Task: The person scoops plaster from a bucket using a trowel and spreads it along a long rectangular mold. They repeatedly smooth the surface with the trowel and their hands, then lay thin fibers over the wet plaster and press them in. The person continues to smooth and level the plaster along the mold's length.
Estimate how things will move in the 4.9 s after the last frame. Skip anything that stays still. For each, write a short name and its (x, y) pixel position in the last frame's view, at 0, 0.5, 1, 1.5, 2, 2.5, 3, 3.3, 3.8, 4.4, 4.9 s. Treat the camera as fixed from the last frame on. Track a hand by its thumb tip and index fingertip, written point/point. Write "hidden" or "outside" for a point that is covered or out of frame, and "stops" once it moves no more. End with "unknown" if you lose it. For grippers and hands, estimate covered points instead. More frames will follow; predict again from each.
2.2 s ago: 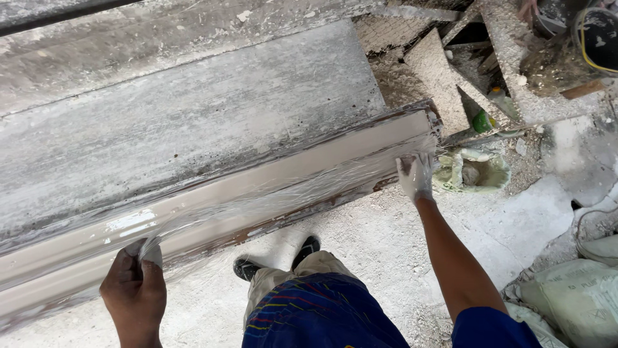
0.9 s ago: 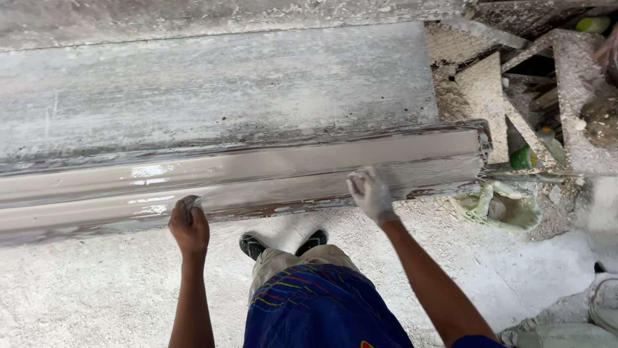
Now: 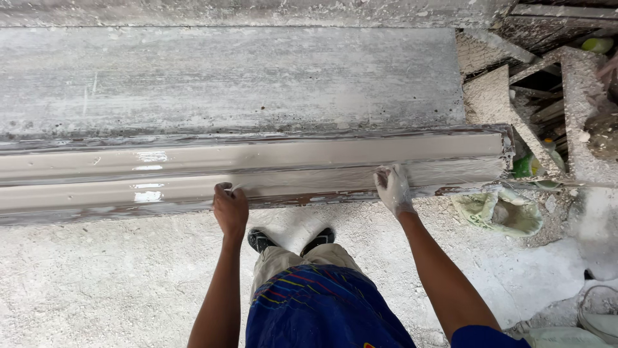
bundle of thin white fibers: (314, 181) (299, 178) (296, 182) (282, 188) (226, 181) (205, 173) (197, 171) (192, 174) (171, 177) (111, 174) (75, 176)
left hand: (234, 191)/(229, 188) (245, 188)/(242, 180) (251, 204)/(248, 193) (172, 202)/(170, 195) (20, 180)/(17, 181) (60, 173)/(54, 166) (58, 176)/(51, 165) (55, 180)/(52, 166) outside outside outside
right hand: (374, 177)/(380, 174) (335, 174)/(342, 169) (327, 177)/(333, 172) (332, 176)/(339, 174) (329, 172)/(338, 169) (297, 167)/(307, 163) (277, 171)/(289, 168) (260, 171)/(270, 166) (263, 173)/(278, 166) (197, 176)/(208, 171) (179, 170)/(188, 167)

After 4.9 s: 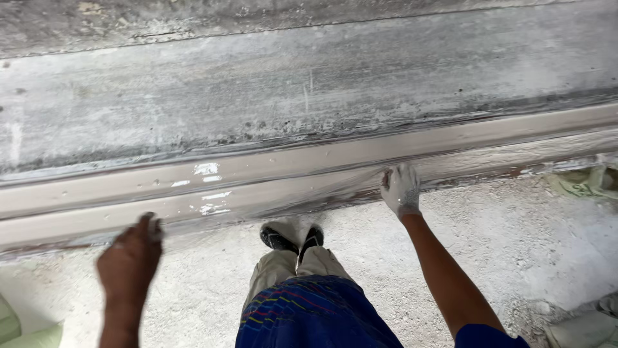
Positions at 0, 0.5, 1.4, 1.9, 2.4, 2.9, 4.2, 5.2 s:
bundle of thin white fibers: (319, 195) (266, 206) (174, 201) (110, 212) outside outside outside outside
left hand: (156, 226)/(150, 219) (97, 219)/(91, 216) (95, 259)/(96, 240) outside outside outside outside outside
right hand: (383, 179)/(392, 174) (356, 185)/(362, 178) (312, 197)/(319, 186) (281, 193)/(288, 182) (244, 200)/(247, 189) (206, 196)/(210, 190) (68, 215)/(69, 207) outside

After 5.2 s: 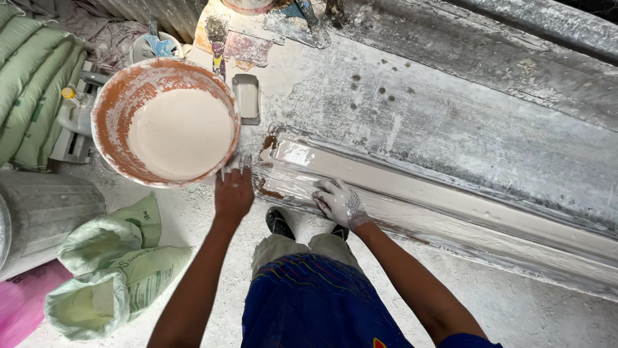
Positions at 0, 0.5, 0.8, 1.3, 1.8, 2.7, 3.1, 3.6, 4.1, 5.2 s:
bundle of thin white fibers: (381, 211) (380, 210) (376, 210) (320, 250) stops
left hand: (247, 182)/(245, 169) (287, 199)/(291, 191) (286, 198)/(291, 188) (275, 213)/(277, 198) (209, 319)/(194, 304) outside outside unknown
right hand: (321, 204)/(315, 197) (315, 195)/(311, 185) (310, 189)/(308, 180) (296, 181)/(295, 175) (260, 204)/(268, 201) outside outside outside outside outside

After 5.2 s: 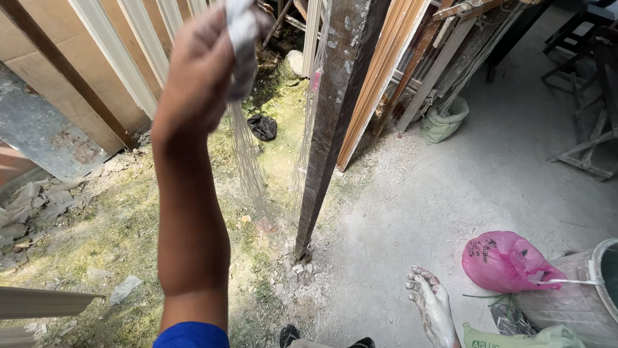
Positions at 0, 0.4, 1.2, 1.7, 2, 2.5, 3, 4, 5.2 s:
bundle of thin white fibers: (245, 150) (235, 110) outside outside outside outside hidden hidden hidden
left hand: (248, 42)/(265, 51) outside/(227, 17) outside outside outside outside unknown
right hand: (421, 279)/(415, 271) (418, 276)/(413, 269) (444, 328)/(452, 315) outside outside unknown

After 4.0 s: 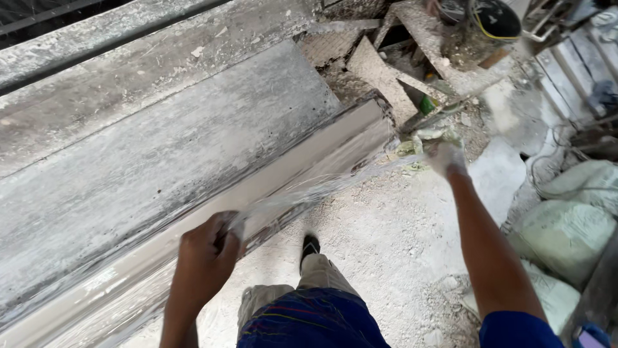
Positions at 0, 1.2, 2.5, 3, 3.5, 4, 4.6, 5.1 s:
bundle of thin white fibers: (328, 188) (254, 181) (257, 191) (256, 195) (241, 209) (211, 234) (193, 244) (166, 257)
left hand: (235, 231)/(238, 219) (125, 276)/(116, 269) (154, 258)/(151, 259) (161, 257)/(163, 263) (164, 267)/(163, 265) (98, 319)/(94, 321) (45, 343)/outside (59, 326)/(51, 329)
right hand: (423, 156)/(432, 163) (364, 128)/(361, 117) (349, 136)/(353, 134) (334, 152)/(337, 145) (301, 169)/(304, 163) (290, 173)/(291, 167) (293, 173)/(296, 167) (241, 204)/(243, 196)

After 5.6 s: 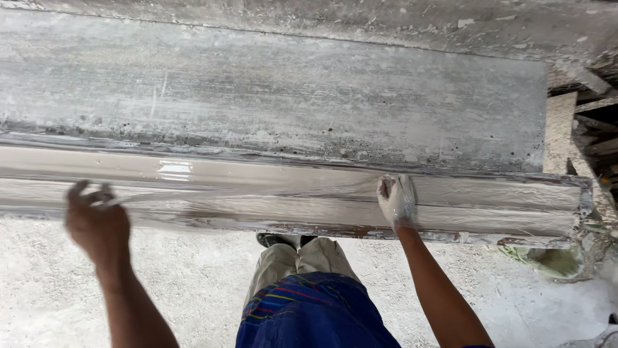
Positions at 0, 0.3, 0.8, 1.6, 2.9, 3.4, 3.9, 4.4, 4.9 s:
bundle of thin white fibers: (266, 188) (255, 182) (238, 170) (184, 168) (127, 157) (79, 151) (56, 146) (33, 148) outside
left hand: (103, 193)/(84, 189) (42, 178)/(30, 174) (101, 155)/(99, 148) (58, 148)/(52, 137) outside outside outside outside outside
right hand: (380, 184)/(386, 179) (383, 184)/(391, 181) (354, 183)/(356, 185) (280, 173)/(290, 168) (240, 176)/(247, 170) (230, 175)/(240, 167) (184, 171)/(189, 161) (169, 173)/(177, 161) (146, 167)/(155, 160)

